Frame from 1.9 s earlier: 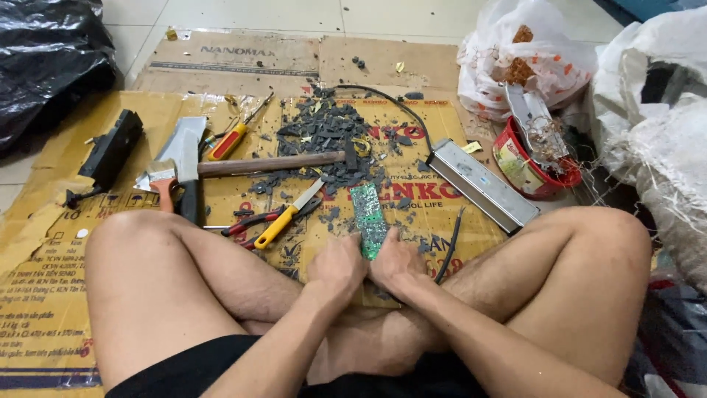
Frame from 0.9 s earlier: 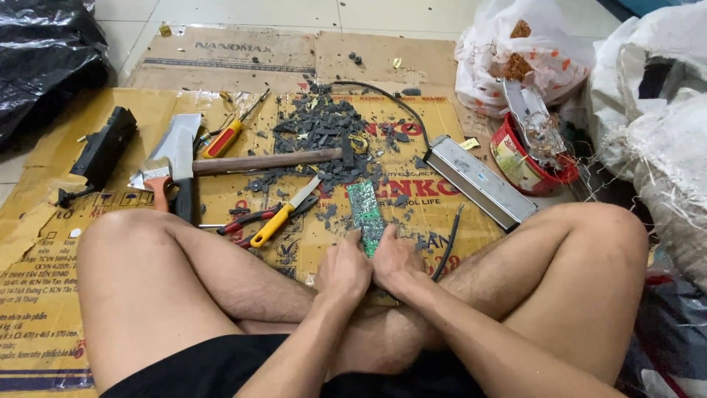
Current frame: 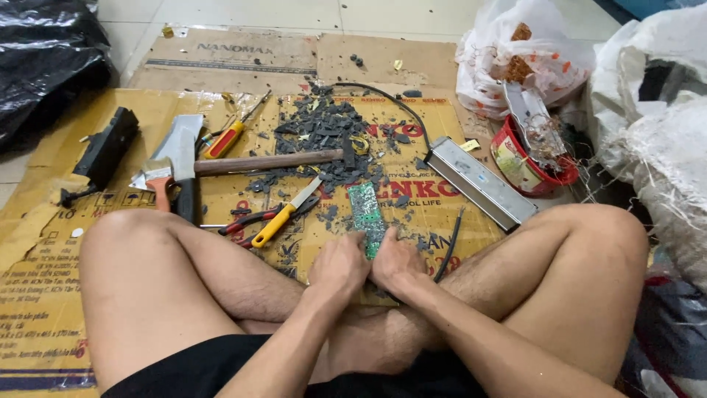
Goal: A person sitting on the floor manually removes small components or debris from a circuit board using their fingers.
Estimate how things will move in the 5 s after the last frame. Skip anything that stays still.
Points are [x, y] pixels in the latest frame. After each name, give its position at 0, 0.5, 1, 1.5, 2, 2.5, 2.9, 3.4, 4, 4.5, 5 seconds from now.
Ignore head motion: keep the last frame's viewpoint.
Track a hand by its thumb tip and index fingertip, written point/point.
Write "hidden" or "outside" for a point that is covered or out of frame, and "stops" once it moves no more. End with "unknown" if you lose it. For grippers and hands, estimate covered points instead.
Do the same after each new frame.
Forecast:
left hand: [363, 247]/[371, 242] [358, 253]/[367, 243] [360, 248]/[363, 246] [363, 246]/[368, 247] [346, 230]/[353, 236] [360, 242]/[369, 239] [367, 241]/[371, 242] [366, 243]/[367, 247] [355, 249]/[364, 248] [353, 249]/[358, 233] [353, 248]/[369, 242]
right hand: [381, 254]/[393, 240] [389, 227]/[388, 263] [386, 235]/[385, 265] [383, 233]/[385, 264] [392, 233]/[388, 260] [392, 235]/[388, 264] [385, 254]/[389, 257] [387, 236]/[386, 257] [387, 234]/[386, 264] [367, 262]/[395, 237] [369, 267]/[396, 244]

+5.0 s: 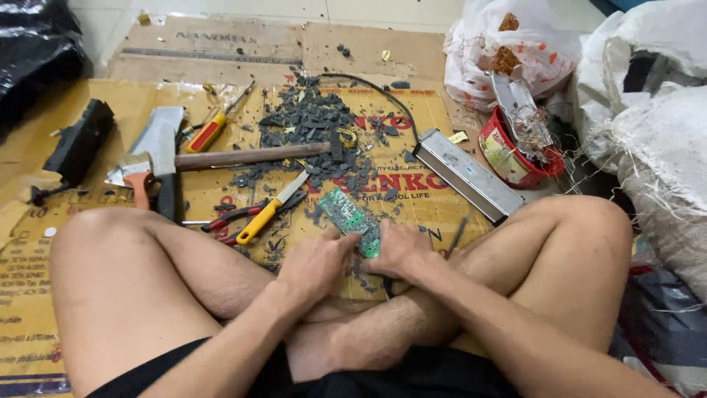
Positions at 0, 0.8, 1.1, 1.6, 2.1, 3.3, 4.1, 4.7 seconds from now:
left hand: [345, 246]/[361, 240] [291, 252]/[301, 244] [346, 255]/[358, 247] [361, 261]/[369, 253] [361, 261]/[361, 249] [364, 258]/[364, 245] [360, 247]/[362, 242] [361, 260]/[360, 246]
right hand: [362, 264]/[389, 241] [371, 270]/[389, 241] [358, 266]/[385, 240] [358, 266]/[384, 243] [359, 267]/[385, 246] [378, 262]/[385, 242] [372, 260]/[388, 241] [362, 259]/[384, 239]

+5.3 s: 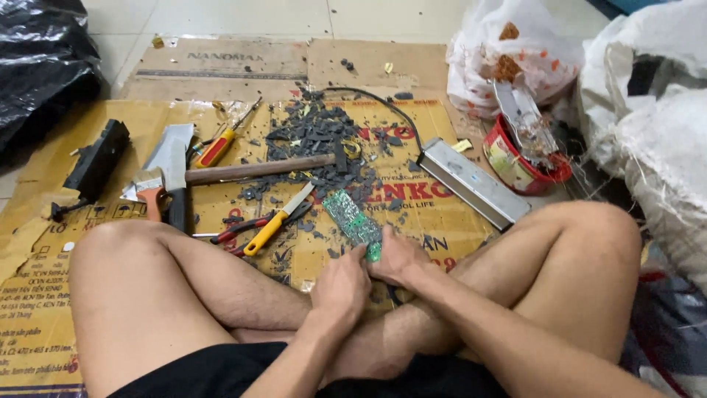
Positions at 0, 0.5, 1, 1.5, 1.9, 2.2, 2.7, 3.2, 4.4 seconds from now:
left hand: [361, 260]/[367, 251] [357, 263]/[363, 253] [367, 261]/[373, 256] [364, 260]/[369, 253] [368, 261]/[374, 252] [366, 261]/[372, 253] [366, 260]/[372, 252] [368, 259]/[373, 250] [347, 265]/[357, 239]
right hand: [361, 263]/[387, 243] [359, 259]/[389, 241] [376, 264]/[391, 244] [363, 261]/[387, 241] [366, 261]/[389, 241] [365, 262]/[387, 240] [364, 262]/[386, 241] [369, 262]/[387, 239] [355, 261]/[390, 227]

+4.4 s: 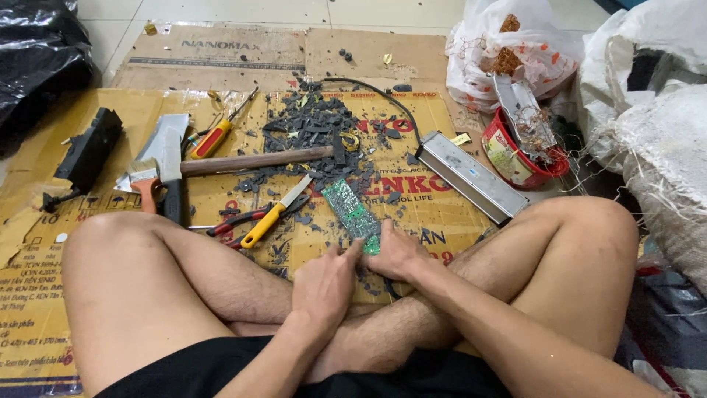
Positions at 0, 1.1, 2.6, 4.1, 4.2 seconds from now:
left hand: [345, 262]/[356, 236] [341, 255]/[350, 246] [349, 250]/[359, 249] [361, 246]/[360, 240] [356, 245]/[357, 240]
right hand: [353, 258]/[389, 225] [355, 234]/[380, 234] [349, 246]/[385, 237] stops

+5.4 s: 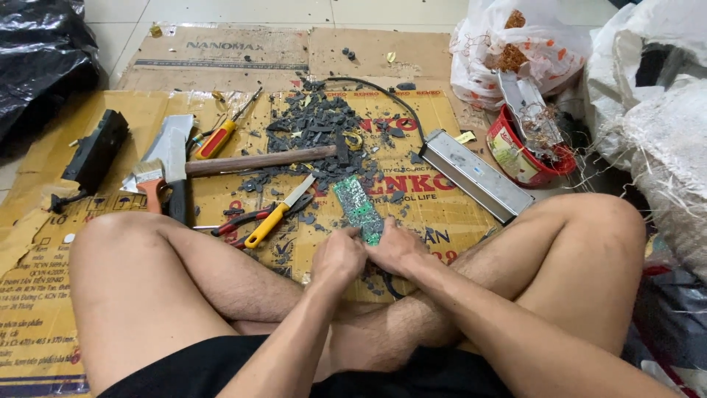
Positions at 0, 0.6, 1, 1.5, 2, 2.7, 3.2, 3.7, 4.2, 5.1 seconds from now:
green circuit board with black cable: [361, 212] [361, 211] [359, 210] [364, 210] [370, 212] [370, 207] [373, 207] [375, 208] [366, 213] [363, 213]
left hand: [366, 245]/[365, 239] [356, 250]/[362, 243] [351, 249]/[353, 241] [356, 242]/[359, 237] [363, 247]/[361, 241] [361, 238]/[365, 232] [358, 235]/[360, 231] [348, 245]/[356, 241] [347, 246]/[351, 240] [345, 247]/[349, 241]
right hand: [348, 245]/[387, 232] [346, 239]/[386, 229] [349, 241]/[387, 232] [357, 243]/[390, 236] [354, 249]/[384, 261] [367, 250]/[374, 264] [357, 243]/[377, 263] [356, 242]/[386, 256] [365, 230]/[393, 217] [350, 238]/[378, 227]

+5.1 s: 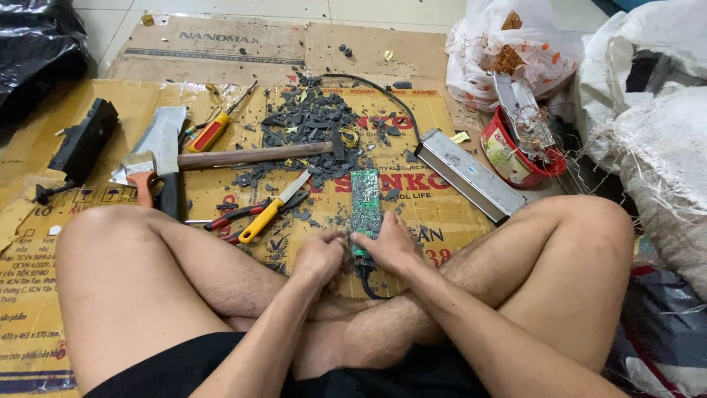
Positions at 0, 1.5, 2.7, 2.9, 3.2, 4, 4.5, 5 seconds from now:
green circuit board with black cable: [366, 211] [370, 212] [368, 213] [367, 211] [364, 210] [367, 199] [347, 219] [345, 221]
left hand: [348, 244]/[352, 238] [355, 251]/[362, 247] [357, 241]/[361, 242] [360, 240]/[361, 246] [358, 238]/[354, 245] [350, 254]/[349, 241] [348, 265]/[355, 253] [350, 258]/[359, 253]
right hand: [352, 236]/[380, 225] [354, 240]/[385, 225] [351, 240]/[382, 222] [352, 239]/[381, 222] [354, 237]/[378, 224] [362, 231]/[388, 205] [368, 243]/[370, 208] [366, 246]/[370, 211]

